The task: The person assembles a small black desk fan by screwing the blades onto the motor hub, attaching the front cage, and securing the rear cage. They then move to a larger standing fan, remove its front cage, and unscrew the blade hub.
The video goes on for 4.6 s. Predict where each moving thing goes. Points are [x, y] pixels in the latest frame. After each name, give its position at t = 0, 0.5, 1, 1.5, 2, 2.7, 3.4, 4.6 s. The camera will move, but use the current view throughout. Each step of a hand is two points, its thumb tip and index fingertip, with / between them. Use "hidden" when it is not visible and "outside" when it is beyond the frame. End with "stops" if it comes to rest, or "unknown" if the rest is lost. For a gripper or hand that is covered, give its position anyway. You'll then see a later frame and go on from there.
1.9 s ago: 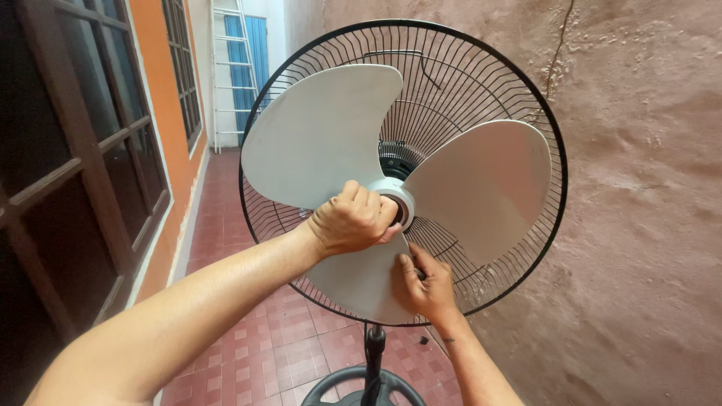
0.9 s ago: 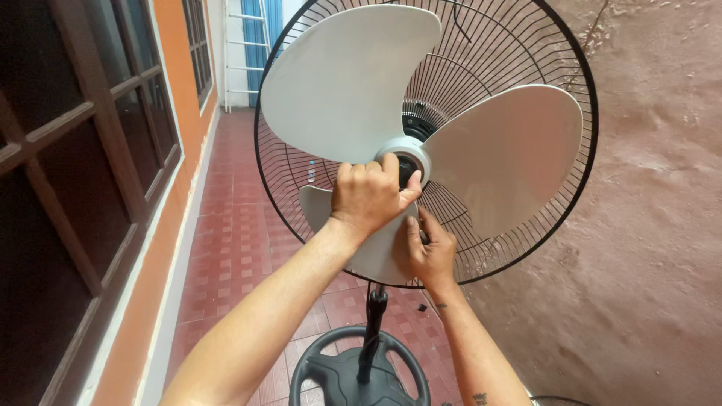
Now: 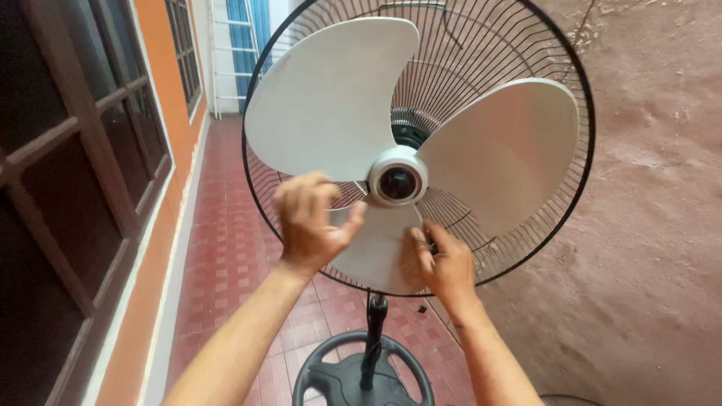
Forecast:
black standing fan with wire rear cage: [411, 156] [394, 161] [376, 164] [378, 173] [378, 173] [378, 173] [378, 173] [389, 164]
white three-blade fan propeller: [398, 174] [413, 173] [412, 175] [413, 181] [419, 186] [416, 182] [418, 185] [412, 169]
small metal hex key: [432, 245] [426, 231] [420, 219] [401, 217] [412, 225] [416, 202] [408, 209] hidden
left hand: [361, 205]/[335, 198] [267, 196]/[275, 194] [276, 228]/[239, 206] [361, 238]/[336, 210] [387, 222]/[367, 205] [381, 213]/[361, 207] [383, 220]/[363, 212] [413, 196]/[410, 179]
right hand: [415, 234]/[421, 222] [428, 221]/[435, 213] [423, 211]/[435, 186] [395, 202]/[410, 178] [409, 212]/[408, 192] [402, 182]/[429, 187] [410, 182]/[417, 186] [408, 221]/[411, 218]

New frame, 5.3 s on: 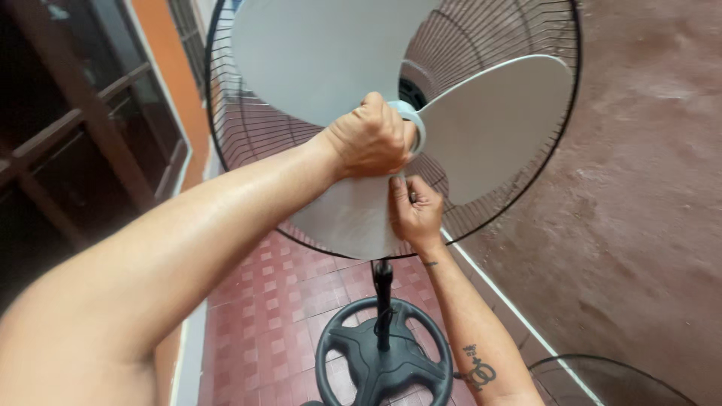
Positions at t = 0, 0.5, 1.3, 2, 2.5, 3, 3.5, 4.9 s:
black standing fan with wire rear cage: [395, 113] [396, 98] [371, 108] [374, 115] [392, 135] [397, 190] stops
white three-blade fan propeller: [398, 125] [389, 106] [371, 124] [366, 127] [389, 119] [396, 143] hidden hidden
black blade hub nut: [405, 130] [398, 114] hidden hidden [398, 133] hidden hidden hidden
small metal hex key: [412, 196] [388, 184] [397, 192] [392, 198] [485, 287] [551, 351] outside hidden
left hand: [406, 146]/[382, 138] [408, 126]/[375, 124] [364, 145]/[357, 122] [365, 141]/[353, 127] [391, 158]/[374, 135] [527, 342]/[524, 334] outside outside
right hand: [395, 179]/[397, 195] [377, 164]/[376, 170] [378, 179]/[389, 194] [375, 179]/[376, 194] [454, 200]/[451, 194] [551, 356]/[552, 352] outside outside

